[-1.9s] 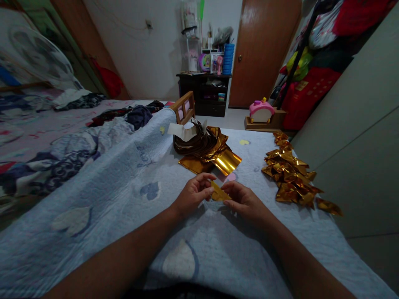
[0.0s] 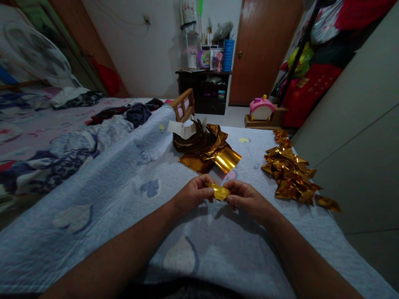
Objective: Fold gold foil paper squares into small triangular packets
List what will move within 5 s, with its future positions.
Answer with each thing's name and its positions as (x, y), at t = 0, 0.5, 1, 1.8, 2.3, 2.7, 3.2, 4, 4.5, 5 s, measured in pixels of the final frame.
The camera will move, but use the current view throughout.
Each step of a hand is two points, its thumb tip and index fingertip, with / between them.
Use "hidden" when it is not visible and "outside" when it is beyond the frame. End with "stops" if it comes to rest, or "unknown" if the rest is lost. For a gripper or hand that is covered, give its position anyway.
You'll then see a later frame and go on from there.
left hand: (216, 191)/(213, 189) (217, 192)/(216, 194) (214, 192)/(217, 194) (215, 195)/(213, 194) (216, 197)/(214, 195) (216, 198)/(214, 195) (217, 196)/(214, 194) (218, 196)/(215, 195) (219, 196)/(217, 193) (220, 196)/(221, 193)
right hand: (225, 199)/(223, 193) (227, 201)/(227, 199) (229, 201)/(227, 199) (229, 200)/(228, 198) (228, 201)/(229, 199) (227, 201)/(228, 199) (228, 200)/(230, 200) (228, 197)/(230, 198) (228, 197)/(230, 197) (228, 198)/(226, 195)

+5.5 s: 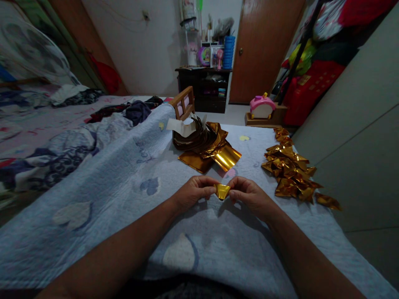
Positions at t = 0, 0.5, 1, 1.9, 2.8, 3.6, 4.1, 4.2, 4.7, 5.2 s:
folded gold foil packet: (222, 192) (222, 190) (222, 191) (223, 189) (222, 184) (238, 177) (285, 157) (288, 155) hidden hidden
left hand: (219, 191)/(220, 187) (219, 190)/(219, 187) (218, 192)/(216, 190) (218, 190)/(217, 187) (216, 190)/(218, 192) (214, 191)/(221, 178) (215, 194)/(222, 183) (215, 194)/(222, 183) (216, 194)/(223, 186) (216, 196)/(222, 194)
right hand: (227, 193)/(229, 192) (227, 192)/(228, 192) (226, 193)/(228, 192) (227, 192)/(229, 190) (229, 182)/(229, 182) (242, 175)/(247, 176) (288, 163)/(296, 161) (293, 163)/(299, 161) (295, 162)/(303, 159) (233, 180)/(229, 175)

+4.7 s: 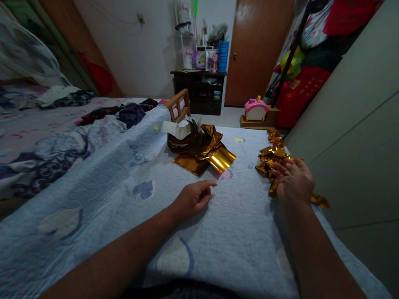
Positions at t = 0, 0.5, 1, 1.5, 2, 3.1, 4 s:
gold foil paper square: (222, 159) (222, 159) (225, 168) (226, 170) (218, 176) (222, 187) (217, 184)
left hand: (210, 196)/(218, 188) (211, 198)/(217, 196) (210, 199)/(217, 198) (211, 198)/(217, 196) (206, 189)/(204, 169) (207, 193)/(212, 194) (205, 190)/(212, 178)
right hand: (285, 163)/(293, 159) (228, 182)/(224, 177) (229, 178)/(225, 177) (227, 179)/(225, 181) (227, 185)/(221, 186) (231, 176)/(236, 168) (233, 189)/(229, 191)

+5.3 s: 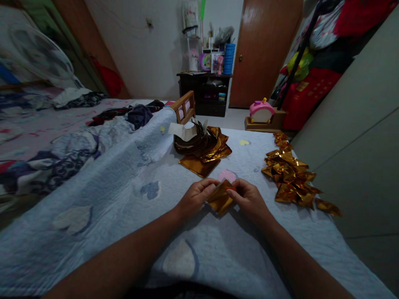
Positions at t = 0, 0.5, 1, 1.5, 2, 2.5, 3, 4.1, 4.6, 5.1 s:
left hand: (219, 189)/(223, 187) (221, 198)/(225, 192) (223, 196)/(217, 196) (222, 194)/(217, 195) (219, 189)/(215, 192) (218, 188)/(215, 191) (217, 188)/(214, 192) (215, 186)/(213, 193) (212, 189)/(213, 195) (212, 189)/(212, 184)

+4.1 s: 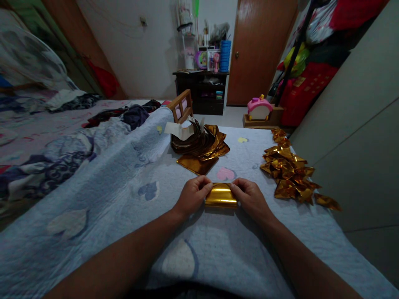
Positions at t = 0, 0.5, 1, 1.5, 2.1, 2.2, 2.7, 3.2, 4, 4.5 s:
left hand: (214, 184)/(211, 191) (211, 188)/(212, 193) (210, 188)/(211, 182) (211, 189)/(213, 192) (216, 201)/(214, 196) (216, 201)/(214, 196) (216, 201)/(214, 195) (214, 208)/(212, 195) (213, 210)/(213, 195) (214, 212)/(213, 195)
right hand: (231, 185)/(231, 193) (228, 187)/(229, 194) (228, 188)/(229, 192) (228, 188)/(229, 193) (232, 189)/(229, 190) (231, 189)/(227, 191) (221, 200)/(218, 204) (215, 202)/(216, 202) (232, 206)/(227, 177) (229, 210)/(222, 197)

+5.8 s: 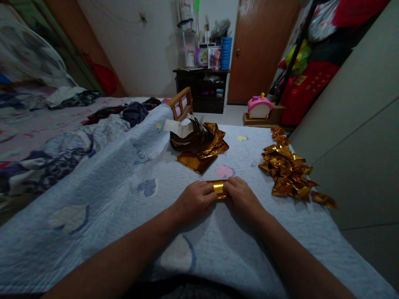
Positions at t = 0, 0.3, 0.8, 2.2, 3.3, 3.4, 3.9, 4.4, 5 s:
left hand: (215, 197)/(215, 200) (213, 194)/(214, 198) (214, 195)/(215, 198) (213, 193)/(213, 196) (210, 187)/(207, 191) stops

